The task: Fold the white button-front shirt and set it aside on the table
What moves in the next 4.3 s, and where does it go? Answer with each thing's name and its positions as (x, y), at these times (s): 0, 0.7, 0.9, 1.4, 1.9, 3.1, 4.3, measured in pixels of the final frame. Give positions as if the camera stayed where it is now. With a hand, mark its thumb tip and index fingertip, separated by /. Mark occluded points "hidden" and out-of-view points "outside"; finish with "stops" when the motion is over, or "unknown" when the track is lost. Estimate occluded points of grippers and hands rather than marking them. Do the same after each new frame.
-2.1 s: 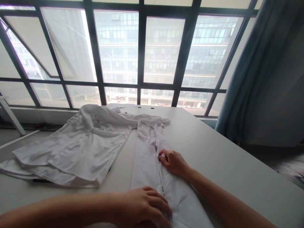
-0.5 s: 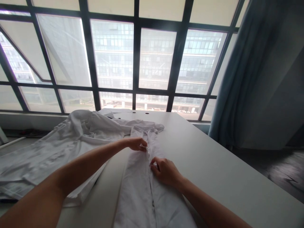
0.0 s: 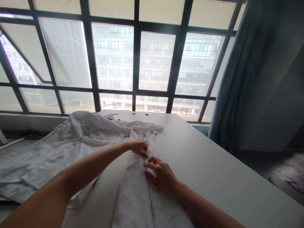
white button-front shirt: (147, 181) (146, 177) (146, 175) (147, 174) (145, 176) (149, 181) (144, 175)
left hand: (146, 157)/(145, 153) (144, 140)/(140, 144) (144, 137)/(138, 140) (144, 135)/(139, 137) (141, 138)/(140, 133) (117, 194)/(135, 178) (132, 147)/(127, 152)
right hand: (145, 172)/(143, 168) (141, 180)/(138, 170) (141, 181)/(138, 170) (141, 183)/(137, 171) (141, 184)/(137, 171) (171, 180)/(160, 159) (158, 155)/(156, 155)

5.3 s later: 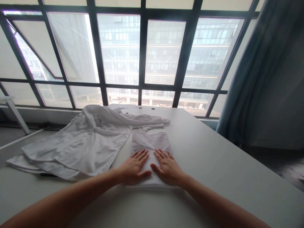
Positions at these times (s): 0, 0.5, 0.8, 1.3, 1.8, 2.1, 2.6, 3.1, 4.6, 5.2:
left hand: (150, 172)/(151, 154) (137, 145)/(135, 136) (137, 142)/(137, 136) (136, 140)/(136, 135) (138, 131)/(138, 127) (139, 134)/(139, 131) (144, 145)/(142, 138) (142, 144)/(139, 137) (148, 149)/(146, 141) (136, 146)/(134, 140)
right hand: (150, 164)/(152, 152) (164, 150)/(165, 142) (163, 148)/(163, 139) (166, 148)/(164, 138) (165, 139)/(164, 133) (162, 141)/(163, 135) (152, 146)/(153, 140) (161, 143)/(162, 139) (147, 151)/(149, 144) (138, 161)/(139, 151)

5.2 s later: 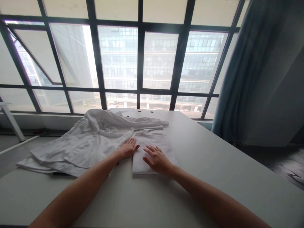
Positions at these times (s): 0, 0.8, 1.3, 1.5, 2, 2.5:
white button-front shirt: (152, 153) (160, 145) (200, 140) (210, 139) (214, 139) (214, 140)
left hand: (139, 146)/(136, 141) (138, 148)/(136, 143) (138, 148)/(137, 144) (139, 149)/(137, 145) (138, 148)/(137, 146) (124, 142)/(122, 143)
right hand: (143, 158)/(143, 149) (150, 163)/(145, 156) unknown

